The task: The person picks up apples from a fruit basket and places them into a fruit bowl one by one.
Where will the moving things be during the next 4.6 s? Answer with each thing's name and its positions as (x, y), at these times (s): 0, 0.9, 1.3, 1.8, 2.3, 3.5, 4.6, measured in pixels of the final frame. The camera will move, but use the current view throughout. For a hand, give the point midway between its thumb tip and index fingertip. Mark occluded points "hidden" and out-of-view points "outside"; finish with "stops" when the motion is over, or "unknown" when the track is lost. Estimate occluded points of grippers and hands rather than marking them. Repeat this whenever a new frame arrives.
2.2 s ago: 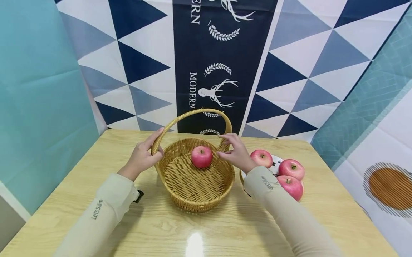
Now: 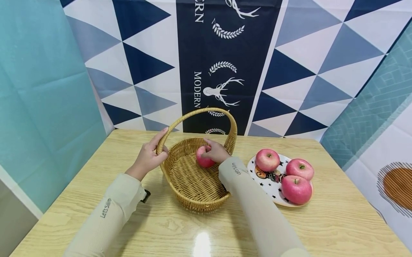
red apple: (205, 157) (205, 157) (203, 158) (204, 155) (200, 151) (207, 151) (226, 158)
right hand: (209, 146) (209, 156) (207, 155) (207, 154) (204, 148) (211, 150) (230, 157)

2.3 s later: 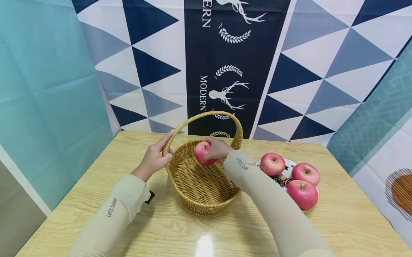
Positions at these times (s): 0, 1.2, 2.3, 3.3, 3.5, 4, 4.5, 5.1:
red apple: (205, 153) (212, 153) (231, 161) (268, 169) (276, 174) (271, 176) (268, 179) (270, 181)
right hand: (209, 151) (216, 152) (235, 160) (271, 170) (279, 173) (276, 175) (273, 178) (273, 180)

